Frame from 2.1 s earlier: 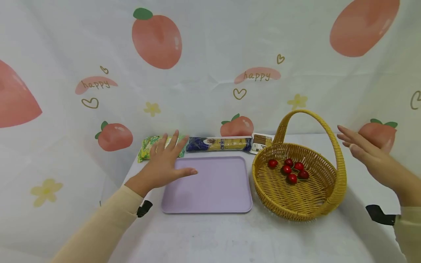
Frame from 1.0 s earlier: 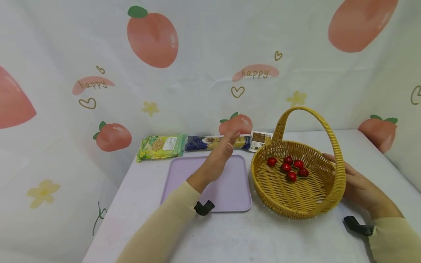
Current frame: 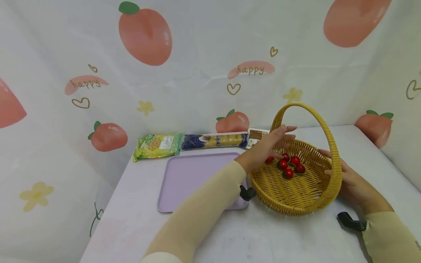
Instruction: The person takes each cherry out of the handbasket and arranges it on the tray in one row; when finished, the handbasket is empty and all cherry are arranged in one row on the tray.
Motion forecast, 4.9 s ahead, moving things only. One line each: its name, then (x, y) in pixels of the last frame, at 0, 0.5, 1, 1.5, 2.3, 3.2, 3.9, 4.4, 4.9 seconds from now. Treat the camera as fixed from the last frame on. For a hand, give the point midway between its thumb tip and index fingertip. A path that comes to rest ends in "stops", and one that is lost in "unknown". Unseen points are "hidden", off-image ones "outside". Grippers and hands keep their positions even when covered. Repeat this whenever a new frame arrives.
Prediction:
red cherry: (269, 159) (269, 159) (269, 159) (274, 161) (282, 164) (289, 151) (262, 143) (238, 152) (237, 168)
left hand: (291, 126) (283, 131) (283, 140) (280, 156) (281, 167) (287, 150) (262, 142) (238, 153) (237, 170)

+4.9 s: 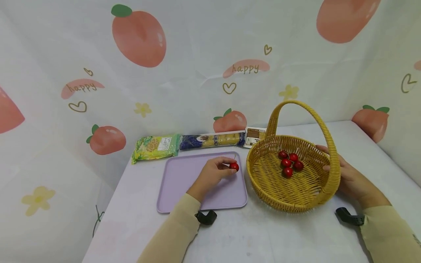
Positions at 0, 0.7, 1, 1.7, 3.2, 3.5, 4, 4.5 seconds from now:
left hand: (235, 169) (237, 176) (238, 176) (239, 173) (249, 135) (269, 128) (289, 127) (293, 140)

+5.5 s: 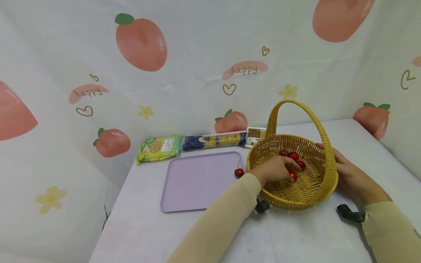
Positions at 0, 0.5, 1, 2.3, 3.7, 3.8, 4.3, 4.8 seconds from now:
red cherry: (293, 177) (293, 175) (297, 168) (237, 147) (228, 172) stops
left hand: (298, 177) (296, 178) (302, 170) (240, 148) (229, 174) stops

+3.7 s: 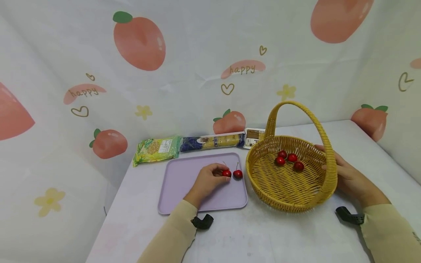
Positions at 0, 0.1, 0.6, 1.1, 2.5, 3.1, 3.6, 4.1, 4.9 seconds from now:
red cherry: (280, 161) (280, 161) (280, 161) (280, 161) (280, 161) (280, 161) (280, 161) (280, 161) (287, 165)
left hand: (228, 175) (228, 176) (230, 177) (229, 174) (256, 117) (284, 119) (290, 118) (290, 132) (294, 160)

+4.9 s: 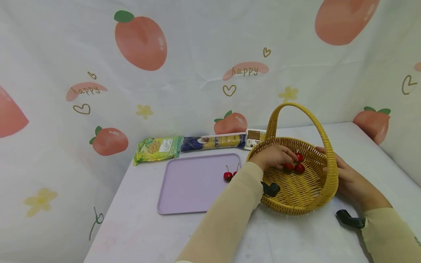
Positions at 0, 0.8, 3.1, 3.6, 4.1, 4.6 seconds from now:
red cherry: (288, 167) (290, 167) (233, 147) (216, 158) (217, 172) (218, 176)
left hand: (295, 163) (293, 169) (232, 143) (216, 157) (218, 171) (218, 173)

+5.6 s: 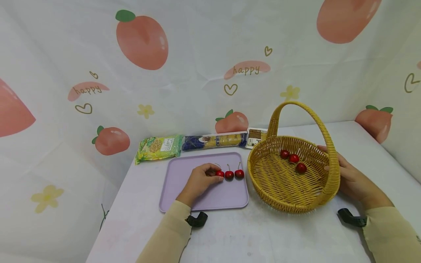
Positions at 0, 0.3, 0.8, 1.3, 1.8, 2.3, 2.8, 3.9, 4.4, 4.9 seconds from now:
left hand: (220, 175) (221, 175) (216, 166) (210, 157) (218, 146) (239, 130) (265, 123) (296, 122) (304, 137) (309, 155)

